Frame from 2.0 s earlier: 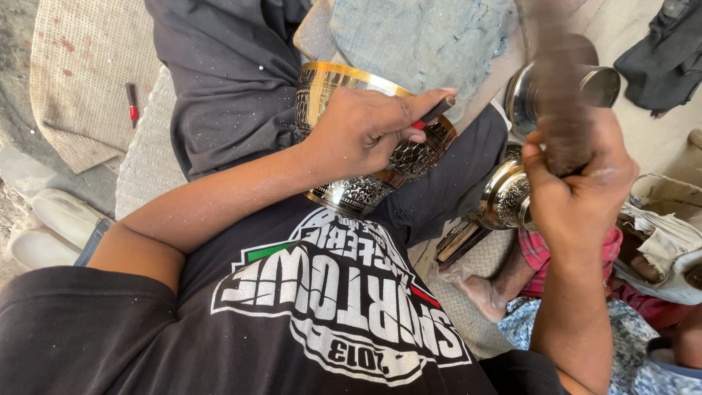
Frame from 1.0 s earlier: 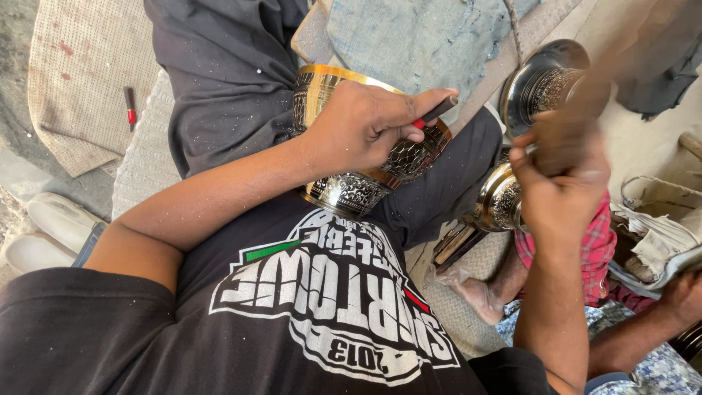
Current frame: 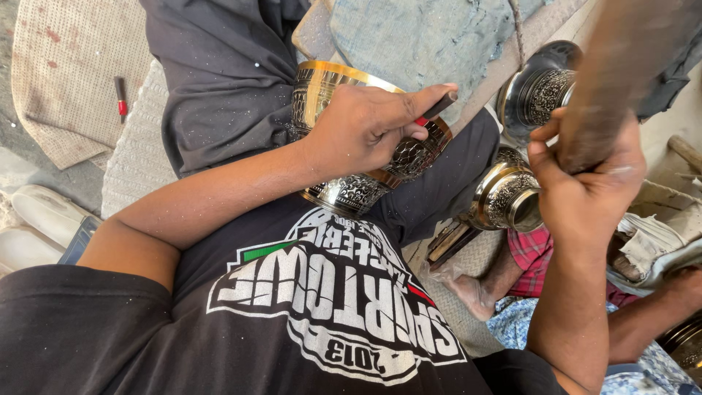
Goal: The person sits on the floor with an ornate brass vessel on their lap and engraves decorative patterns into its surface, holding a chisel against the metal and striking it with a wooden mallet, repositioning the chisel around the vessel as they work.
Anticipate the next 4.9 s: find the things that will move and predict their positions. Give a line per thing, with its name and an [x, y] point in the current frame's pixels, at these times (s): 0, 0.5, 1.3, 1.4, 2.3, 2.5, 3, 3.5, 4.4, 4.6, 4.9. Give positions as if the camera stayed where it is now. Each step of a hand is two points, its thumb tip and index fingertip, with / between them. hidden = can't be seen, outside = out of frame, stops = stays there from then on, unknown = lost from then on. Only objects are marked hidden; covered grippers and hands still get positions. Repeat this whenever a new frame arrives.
metal chisel with red band: [431, 114] [432, 113] [432, 113] [431, 114] [423, 106] [423, 106] [419, 112] [403, 107] [395, 114] [399, 122] [397, 128]
wooden mallet stick: [609, 77] [501, 95] [635, 102] [488, 86] [594, 63] [638, 91] [466, 85] [476, 76] [454, 99] [522, 106] [452, 103]
left hand: [407, 117]/[450, 86] [408, 118]/[450, 83] [407, 123]/[451, 86] [407, 122]/[452, 86] [396, 113]/[436, 74] [394, 111]/[440, 74] [393, 113]/[439, 75] [403, 120]/[422, 77] [397, 125]/[418, 84] [395, 134]/[420, 97] [392, 134]/[422, 101]
right hand: [542, 146]/[566, 119] [547, 135]/[564, 112] [535, 135]/[560, 119] [535, 128]/[549, 117] [551, 121]/[587, 100] [539, 127]/[584, 91] [538, 140]/[552, 106] [518, 112]/[551, 85] [542, 168]/[545, 142] [543, 162]/[556, 129] [526, 155]/[526, 121]

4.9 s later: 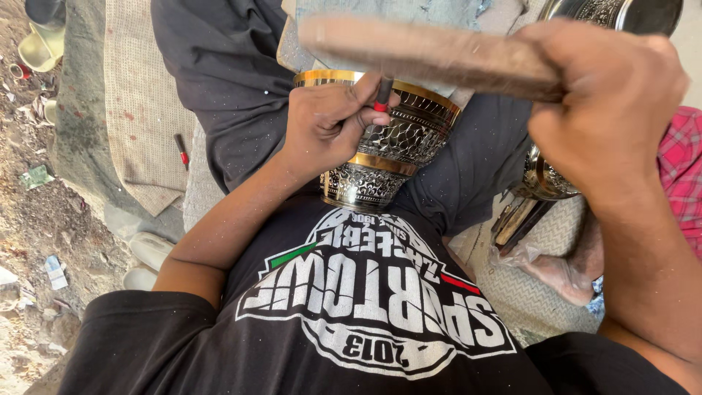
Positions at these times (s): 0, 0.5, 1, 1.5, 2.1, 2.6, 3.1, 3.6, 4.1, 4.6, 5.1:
metal chisel with red band: [382, 101] [380, 91] [375, 91] [369, 91] [364, 89] [390, 99] [387, 102] [383, 98] [378, 99] [374, 98] [368, 116]
wooden mallet stick: [439, 55] [447, 42] [495, 31] [523, 46] [518, 46] [476, 74] [473, 76] [511, 81] [483, 93] [455, 87] [559, 144]
left hand: [383, 109]/[393, 63] [386, 102]/[384, 54] [384, 103]/[379, 56] [380, 104]/[376, 63] [373, 103]/[368, 55] [387, 117]/[407, 68] [388, 121]/[410, 78] [384, 115]/[401, 74] [380, 111]/[398, 79] [375, 113]/[393, 78] [368, 128]/[388, 93]
right hand: [551, 85]/[532, 43] [535, 60]/[541, 48] [561, 78]/[537, 35] [557, 70]/[536, 36] [543, 90]/[535, 68] [535, 138]/[533, 111] [530, 137]/[530, 114] [532, 129]/[532, 96] [525, 141]/[528, 102] [519, 158]/[521, 116] [504, 156]/[533, 121]

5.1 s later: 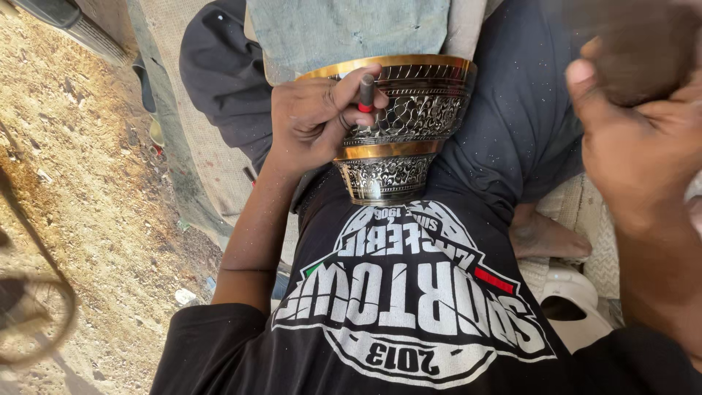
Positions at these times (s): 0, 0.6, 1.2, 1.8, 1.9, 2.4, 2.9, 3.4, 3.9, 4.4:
metal chisel with red band: [366, 100] [360, 97] [358, 93] [356, 90] [357, 98] [356, 92] [359, 114] [356, 105] [355, 106] [353, 99]
wooden mallet stick: [636, 49] [593, 49] [572, 53] [568, 50] [427, 65] [503, 48] [485, 54] [624, 64] [433, 71] [527, 60]
left hand: [375, 112]/[377, 68] [372, 105]/[367, 63] [369, 102]/[365, 60] [366, 100]/[363, 60] [366, 100]/[365, 61] [367, 105]/[366, 67] [365, 118]/[371, 84] [372, 117]/[363, 72] [368, 112]/[362, 70] [368, 112]/[360, 69]
right hand: [556, 92]/[578, 32] [542, 79]/[531, 36] [563, 89]/[552, 47] [557, 77]/[549, 43] [554, 78]/[546, 44] [545, 86]/[526, 44] [584, 112]/[565, 75] [552, 93]/[549, 40] [556, 99]/[528, 53] [555, 101]/[529, 54]

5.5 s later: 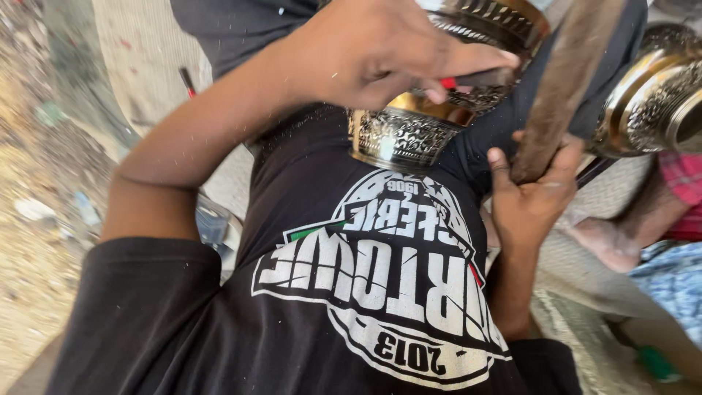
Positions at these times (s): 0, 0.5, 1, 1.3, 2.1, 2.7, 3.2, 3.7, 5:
metal chisel with red band: [469, 80] [479, 82] [480, 86] [479, 71] [491, 65] [492, 64] [496, 69] [436, 46] [430, 74]
wooden mallet stick: [565, 82] [660, 178] [682, 187] [695, 209] outside outside [642, 116] [603, 88] [521, 54]
ornate engraved brass vessel: [439, 77] [422, 74] [418, 71] [410, 70] [413, 69] [411, 67] [417, 71] [436, 84] [433, 101]
left hand: [419, 65]/[491, 56] [459, 93]/[517, 66] [457, 78]/[509, 77] [457, 80]/[516, 61] [465, 77]/[526, 50] [471, 85]/[537, 44] [470, 78]/[534, 54] [434, 77]/[474, 30] [427, 74]/[445, 63]
right hand: [494, 155]/[551, 135] [548, 156]/[616, 148] [548, 172]/[604, 159] [576, 162]/[671, 160] [568, 158]/[637, 141] [576, 158]/[660, 137] [566, 167]/[637, 151] [511, 171]/[557, 141] [629, 133]/[661, 105]

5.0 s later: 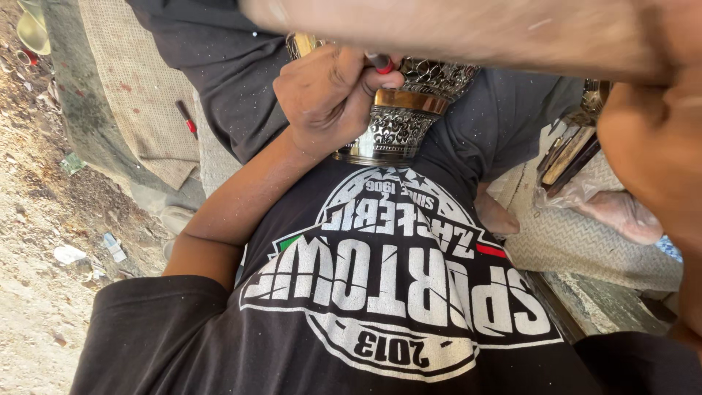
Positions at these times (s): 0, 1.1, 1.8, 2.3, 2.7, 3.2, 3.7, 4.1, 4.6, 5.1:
metal chisel with red band: [381, 63] hidden [379, 60] [406, 48] [385, 51] [381, 59] hidden hidden hidden outside
wooden mallet stick: [472, 31] [414, 66] [452, 13] [626, 11] [466, 6] [468, 28] [455, 50] [455, 60] [470, 54] outside
ornate engraved brass vessel: [393, 90] [384, 133] [391, 85] [393, 61] stops
left hand: [380, 64]/[390, 48] [352, 82]/[369, 74] [392, 40]/outside [396, 56]/[412, 0] [379, 50]/[394, 19] [374, 51]/[380, 21] [374, 54]/[392, 35] [369, 60]/[392, 56] [377, 54]/[402, 17] [396, 24]/outside
right hand: [595, 92]/[616, 57] [595, 116]/[605, 83] [602, 103]/[602, 77] [620, 96]/[617, 57] [627, 72]/[620, 18] [624, 86]/[610, 46] [603, 115]/[591, 67] [592, 129]/[581, 86] [609, 112]/[597, 72] [619, 72]/[665, 42]

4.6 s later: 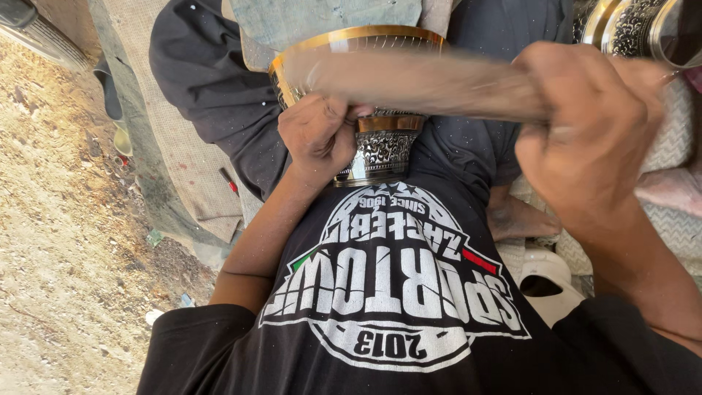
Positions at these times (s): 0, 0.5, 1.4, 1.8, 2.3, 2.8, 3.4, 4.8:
metal chisel with red band: hidden [329, 64] [381, 69] [382, 69] [390, 64] [391, 63] [399, 46] [400, 23]
wooden mallet stick: [422, 83] [507, 13] [468, 25] [455, 35] [519, 6] outside outside outside
left hand: [353, 101]/[355, 71] [357, 77]/[321, 23] [354, 77]/[388, 33] [355, 77]/[394, 29] [352, 84]/[392, 36] [365, 85]/[398, 30] [367, 75]/[406, 7] [384, 56]/outside
right hand: [563, 100]/[531, 71] [553, 65]/[573, 33] [539, 47]/[550, 8] [526, 63]/[532, 18] [529, 70]/[555, 35] [525, 67]/[556, 36] [538, 56]/[557, 25] [524, 39]/outside

